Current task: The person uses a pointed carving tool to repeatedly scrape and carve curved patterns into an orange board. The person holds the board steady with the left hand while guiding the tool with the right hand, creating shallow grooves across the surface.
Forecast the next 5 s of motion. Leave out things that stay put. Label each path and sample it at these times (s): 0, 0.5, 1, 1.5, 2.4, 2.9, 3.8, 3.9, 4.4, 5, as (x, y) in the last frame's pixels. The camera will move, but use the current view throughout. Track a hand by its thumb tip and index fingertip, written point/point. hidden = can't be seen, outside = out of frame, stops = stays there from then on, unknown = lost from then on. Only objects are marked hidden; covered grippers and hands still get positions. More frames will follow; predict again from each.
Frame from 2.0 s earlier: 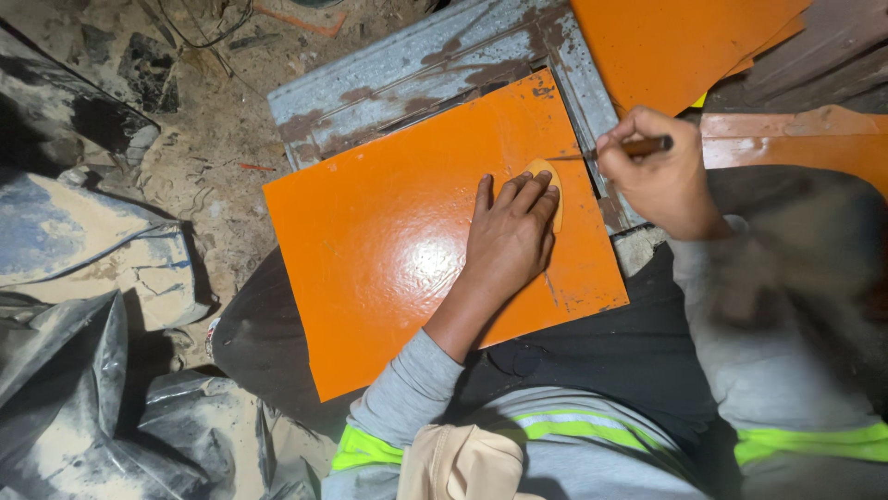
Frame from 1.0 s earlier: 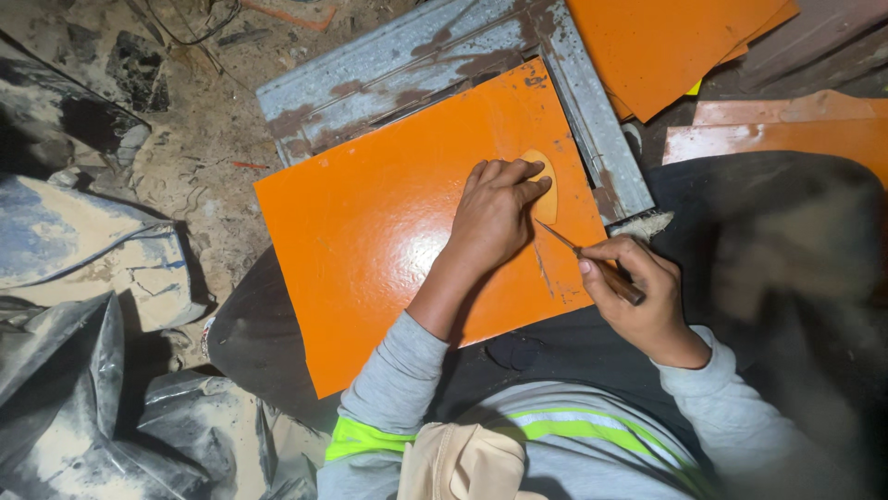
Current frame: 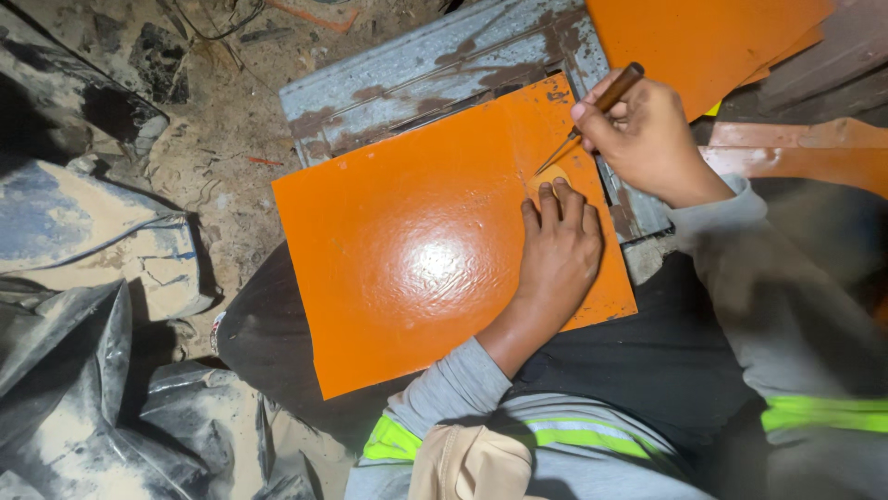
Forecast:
large glossy orange board: (448, 240) (448, 240) (448, 240) (448, 240) (448, 240) (453, 230) (520, 156) (524, 152) (518, 150) (536, 155)
wooden-handled pointed awl: (587, 121) (588, 106) (574, 152) (564, 167) (686, 182) (582, 272) (676, 174) (680, 177) (678, 204) (615, 215)
small curved yellow-orange template: (556, 192) (554, 190) (556, 192) (552, 192) (446, 280) (346, 287) (404, 219) (395, 208) (432, 274) (430, 281)
left hand: (589, 226)/(575, 202) (590, 228)/(574, 199) (611, 227)/(587, 192) (608, 228)/(588, 207) (453, 317)/(454, 303) (353, 304)/(324, 294) (407, 247)/(393, 242) (402, 234)/(390, 236) (398, 254)/(404, 247) (415, 289)/(411, 267)
right hand: (577, 109)/(583, 115) (579, 104)/(596, 105) (565, 144)/(582, 142) (552, 162)/(568, 156) (673, 198)/(670, 186) (568, 330)/(573, 291) (658, 217)/(655, 184) (658, 222)/(661, 190) (648, 201)/(642, 190) (568, 265)/(575, 236)

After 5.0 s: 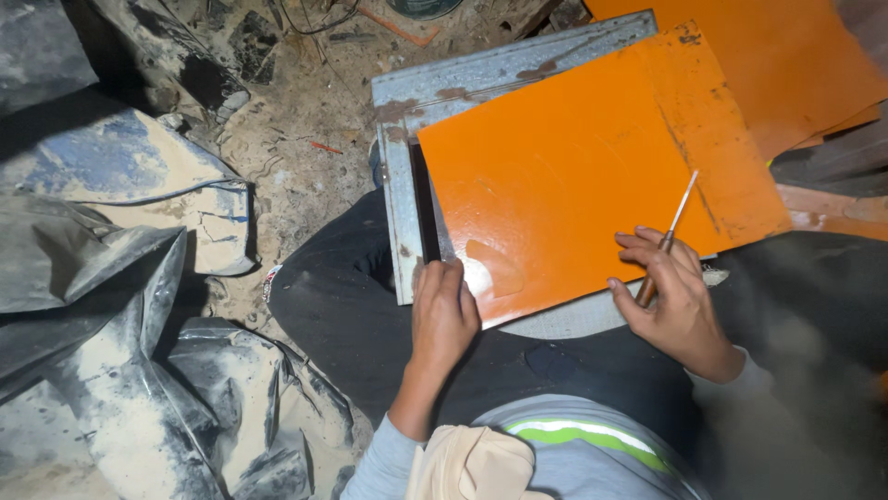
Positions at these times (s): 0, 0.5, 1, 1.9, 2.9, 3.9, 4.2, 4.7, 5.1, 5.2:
wooden-handled pointed awl: (667, 240) (558, 253) (550, 239) (557, 236) (537, 276) (541, 274) stops
small curved yellow-orange template: (476, 278) (475, 281) (485, 278) (487, 287) (486, 284) (489, 287) stops
right hand: (613, 282)/(626, 254) (528, 302)/(531, 276) (509, 293)/(526, 257) (510, 287)/(525, 253) (502, 329)/(507, 299) (502, 325)/(509, 294) stops

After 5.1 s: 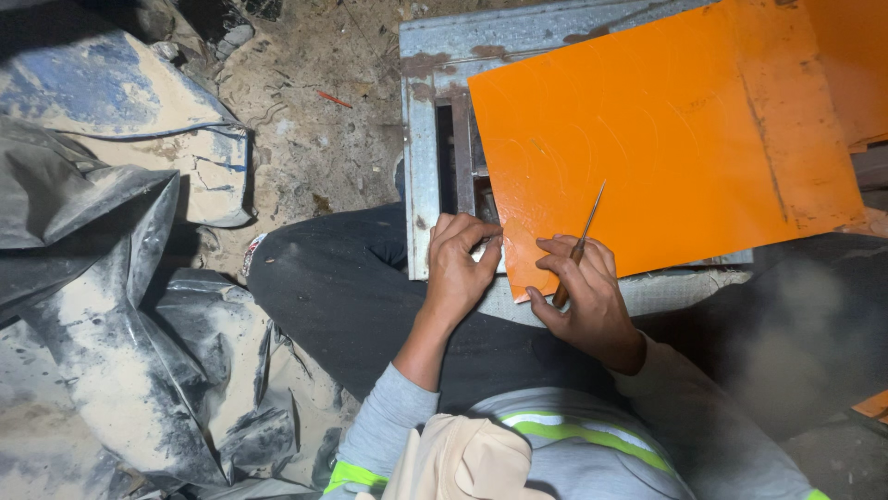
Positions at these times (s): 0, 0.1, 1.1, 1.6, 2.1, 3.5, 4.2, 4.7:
wooden-handled pointed awl: (580, 244) (580, 245) (582, 242) (582, 240) (584, 241) (588, 239) (581, 226) (588, 250)
left hand: (500, 240)/(500, 232) (500, 241)/(500, 232) (490, 243)/(498, 228) (492, 243)/(501, 230) (495, 254)/(507, 232) (526, 273)/(521, 247) (531, 281)/(522, 250) (532, 281)/(524, 249)
right hand: (531, 293)/(543, 265) (531, 294)/(541, 266) (534, 291)/(545, 263) (533, 291)/(544, 263) (534, 290)/(547, 263) (537, 295)/(548, 256) (572, 218)/(566, 219) (574, 245)/(577, 248)

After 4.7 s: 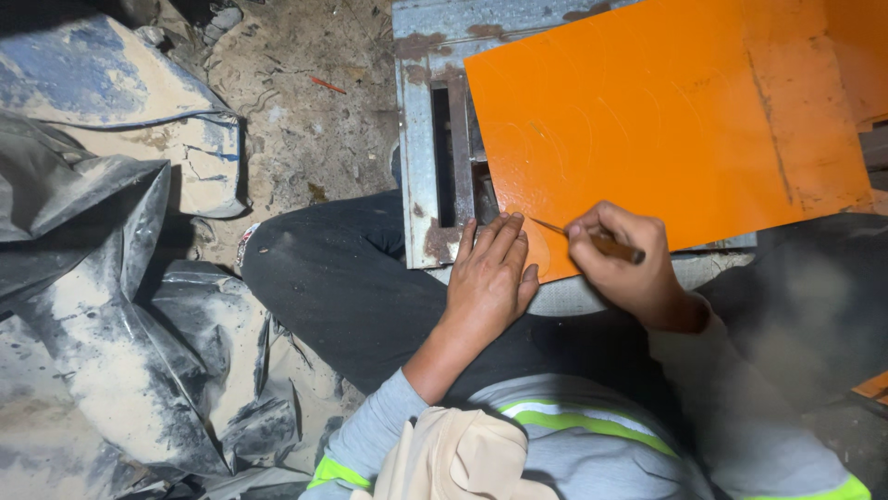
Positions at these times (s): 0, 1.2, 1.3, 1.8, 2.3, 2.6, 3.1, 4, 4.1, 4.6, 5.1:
wooden-handled pointed awl: (588, 239) (599, 309) (612, 302) (560, 187) (508, 213) (505, 214) (489, 187) (499, 161) (510, 146) (691, 138) (705, 158)
small curved yellow-orange template: (530, 242) (527, 242) (527, 245) (535, 232) hidden hidden hidden (522, 235) (522, 236) (522, 233) (589, 248)
left hand: (531, 271)/(522, 239) (519, 256)/(519, 239) (514, 259)/(517, 239) (567, 271)/(544, 253) (565, 275)/(554, 269) (570, 276)/(561, 272) (565, 265)/(552, 249) (562, 264)/(544, 251) (560, 265)/(544, 251) (548, 276)/(533, 260) (575, 218)/(577, 212)
right hand: (574, 233)/(577, 237) (583, 309)/(603, 319) (604, 313)/(611, 312) (548, 191)/(562, 180) (495, 205)/(515, 201) (490, 208)/(508, 202) (471, 187)/(485, 176) (484, 149)/(499, 144) (492, 138)/(505, 131) (690, 120)/(710, 128) (674, 162)/(665, 161)

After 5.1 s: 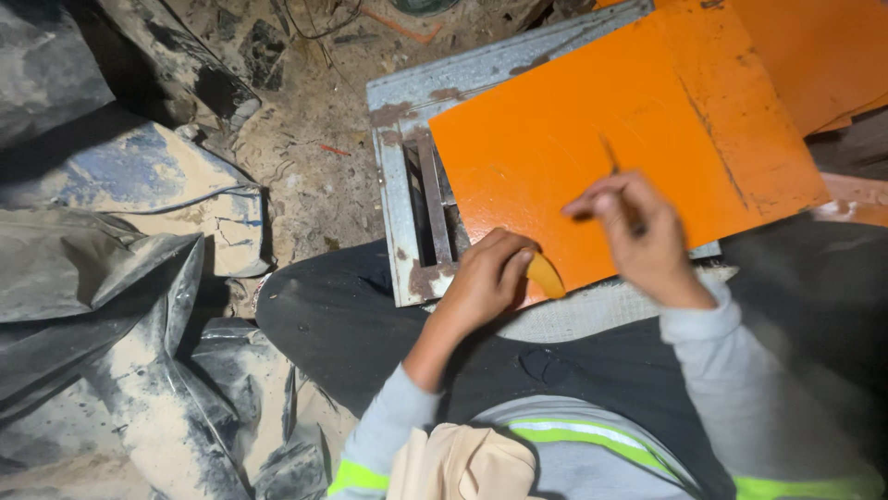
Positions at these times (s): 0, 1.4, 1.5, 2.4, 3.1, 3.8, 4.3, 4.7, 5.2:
wooden-handled pointed awl: (623, 187) (575, 254) (574, 254) (575, 252) (575, 252) (577, 255) (594, 203) (584, 207) (579, 238)
small curved yellow-orange template: (544, 275) (522, 261) (521, 260) (521, 258) (521, 259) (525, 261) stops
left hand: (526, 249)/(530, 243) (473, 259)/(486, 242) (474, 263)/(488, 246) (473, 264)/(491, 246) (467, 265)/(487, 242) (517, 286)/(524, 258) (531, 289)/(526, 261) stops
right hand: (595, 194)/(591, 193) (538, 301)/(543, 275) (538, 301)/(543, 275) (536, 301)/(541, 274) (536, 302)/(541, 275) (534, 304)/(541, 273) (586, 193)/(576, 199) (574, 201)/(572, 207) (563, 236)/(568, 237)

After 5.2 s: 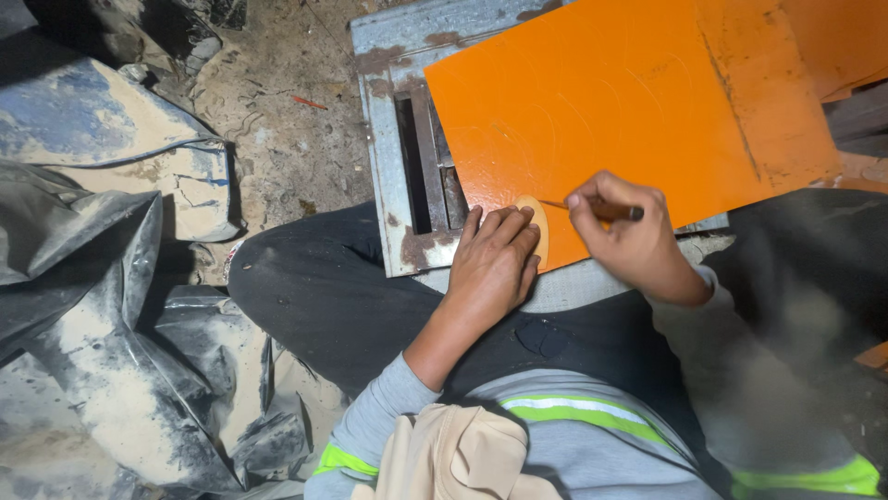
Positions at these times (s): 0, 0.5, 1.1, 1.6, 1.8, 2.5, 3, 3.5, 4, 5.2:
wooden-handled pointed awl: (590, 208) (614, 310) (596, 179) (607, 247) (621, 306) (580, 321) (628, 192) (534, 146) (557, 134) (502, 186)
left hand: (534, 260)/(534, 231) (532, 256)/(537, 234) (535, 262)/(536, 227) (536, 261)/(537, 227) (531, 261)/(535, 227) (535, 250)/(539, 229) (556, 255)/(544, 231) (560, 255)/(545, 224) (574, 252)/(553, 226) (582, 260)/(576, 250)
right hand: (574, 205)/(578, 207) (597, 309)/(595, 306) (586, 171)/(583, 178) (592, 251)/(596, 254) (594, 305)/(599, 314) (562, 316)/(569, 312) (605, 202)/(609, 190) (518, 148)/(528, 156) (545, 132)/(551, 132) (495, 200)/(494, 185)

